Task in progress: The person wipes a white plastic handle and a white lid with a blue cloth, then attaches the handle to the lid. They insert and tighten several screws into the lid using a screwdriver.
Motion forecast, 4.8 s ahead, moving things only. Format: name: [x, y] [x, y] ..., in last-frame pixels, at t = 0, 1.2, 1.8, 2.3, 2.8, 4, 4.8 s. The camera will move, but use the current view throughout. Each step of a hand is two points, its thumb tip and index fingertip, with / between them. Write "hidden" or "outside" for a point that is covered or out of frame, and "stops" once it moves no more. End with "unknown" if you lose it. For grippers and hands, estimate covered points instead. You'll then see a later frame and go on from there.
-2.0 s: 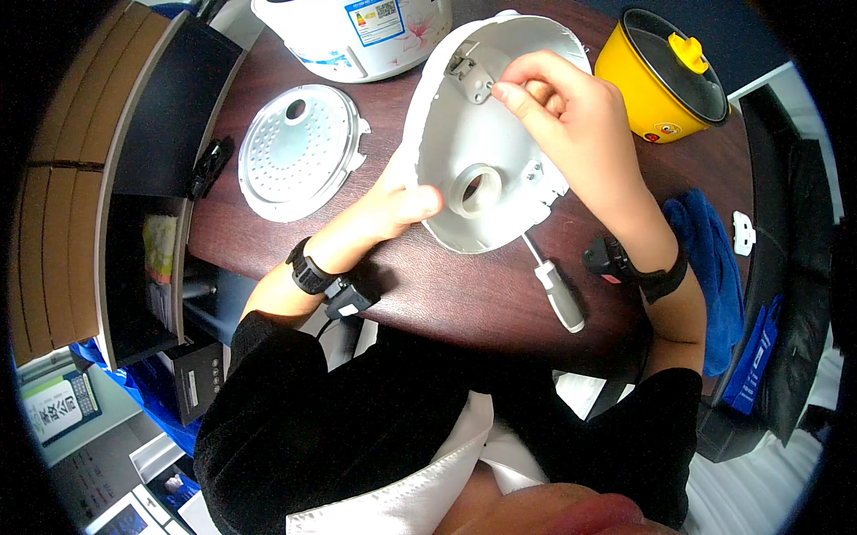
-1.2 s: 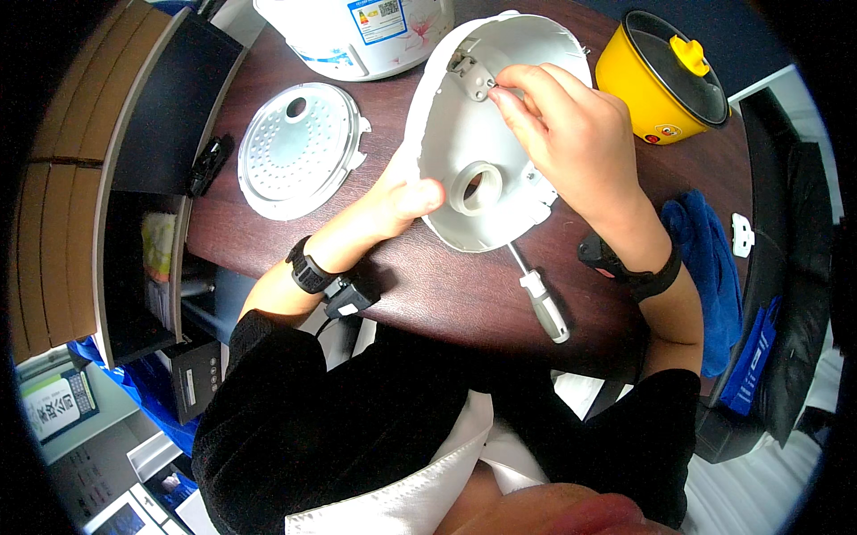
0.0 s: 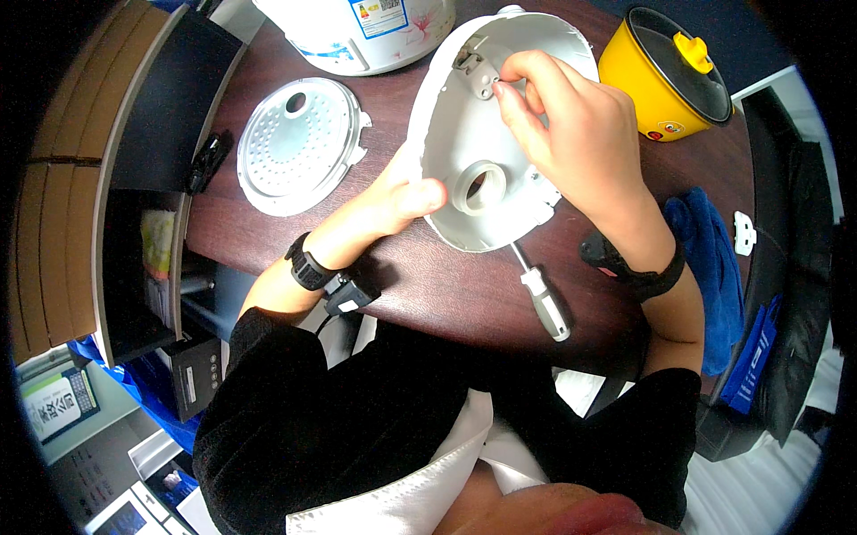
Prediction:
small metal screw: [494, 82] [509, 88] [510, 92] hidden hidden [497, 82] [498, 87]
left hand: [436, 193]/[467, 143] [453, 201]/[475, 152] [456, 215]/[474, 154] [469, 217]/[478, 133] [476, 221]/[480, 135] [478, 211]/[485, 134] [505, 239]/[493, 143]
right hand: [503, 92]/[517, 84] [511, 99]/[529, 102] [509, 104]/[531, 108] [507, 100]/[532, 113] [507, 97]/[529, 104] [507, 94]/[513, 80] [507, 97]/[521, 93]

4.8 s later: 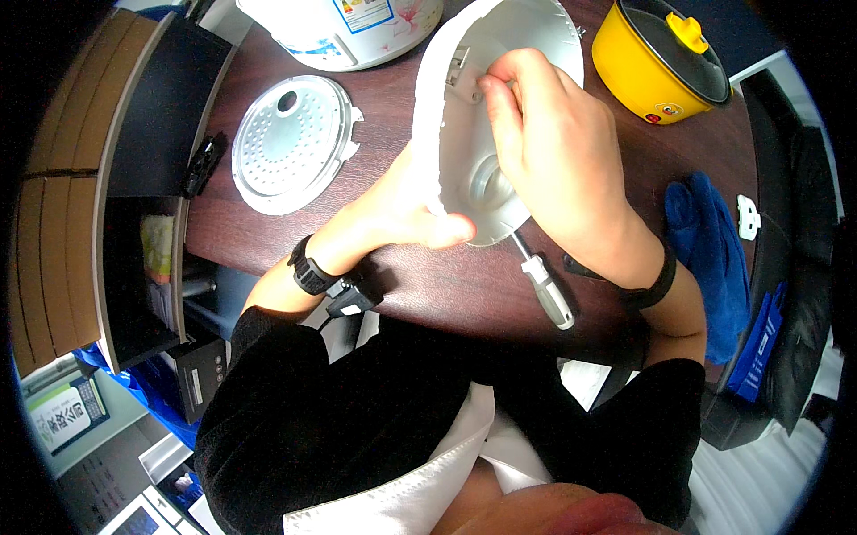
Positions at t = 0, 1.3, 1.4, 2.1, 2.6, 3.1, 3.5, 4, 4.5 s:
white rice cooker lid: [493, 118] [442, 90] [443, 89] [445, 89] [465, 102] [475, 110] stops
small metal screw: [479, 78] [416, 32] [416, 32] [420, 33] [454, 47] [456, 52] stops
small metal screw: hidden hidden hidden hidden [481, 50] [456, 69] [457, 75] stops
left hand: [489, 232]/[480, 134] [399, 151]/[431, 92] [400, 152]/[431, 92] [403, 144]/[430, 86] [414, 151]/[451, 90] [412, 152]/[462, 100] [425, 169]/[465, 111] [428, 165]/[463, 105] [426, 160]/[466, 103]
right hand: [489, 87]/[503, 82] [574, 81]/[587, 76] [573, 81]/[586, 75] [563, 80]/[578, 88] [484, 53]/[479, 52] [461, 73]/[472, 66] [464, 81]/[472, 68] [475, 74]/[482, 63] [468, 82]/[479, 67]

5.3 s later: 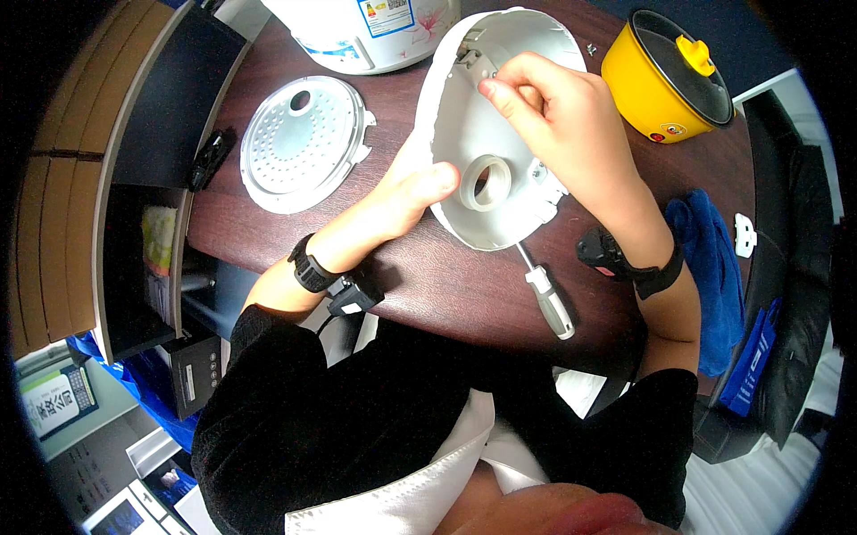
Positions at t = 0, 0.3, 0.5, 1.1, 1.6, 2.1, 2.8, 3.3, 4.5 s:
white rice cooker lid: [497, 128] [496, 128] [497, 127] [495, 127] [497, 125] [501, 125] [504, 128] [505, 129] [537, 99]
left hand: [454, 170]/[480, 114] [452, 170]/[479, 114] [452, 167]/[477, 112] [450, 169]/[476, 110] [467, 184]/[485, 117] [480, 195]/[478, 101] [495, 216]/[476, 106] [490, 212]/[474, 102] [507, 231]/[459, 39]
right hand: [487, 91]/[507, 93] [490, 93]/[503, 86] [492, 96]/[506, 89] [494, 94]/[504, 87] [497, 95]/[502, 84] [491, 94]/[507, 94] [500, 101]/[513, 100] [511, 107]/[514, 91] [542, 104]/[533, 134]

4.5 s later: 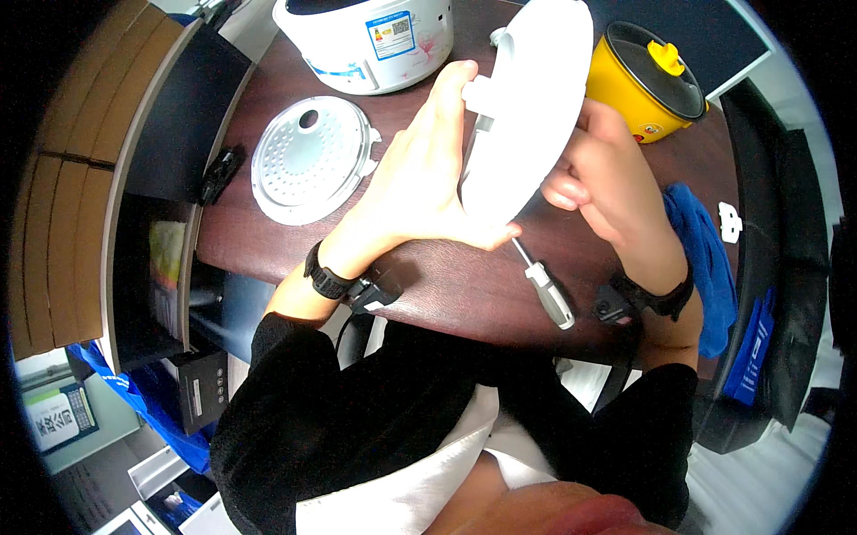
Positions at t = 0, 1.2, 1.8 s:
white rice cooker lid: [528, 110] [462, 100] [459, 102]
grey-handled screwdriver: [538, 276] [602, 227] [568, 95]
left hand: [508, 227]/[462, 62] [412, 139]/[440, 108] [410, 133]/[431, 90]
right hand: [532, 113]/[526, 139] [605, 254]/[600, 259] [596, 130]/[592, 115]

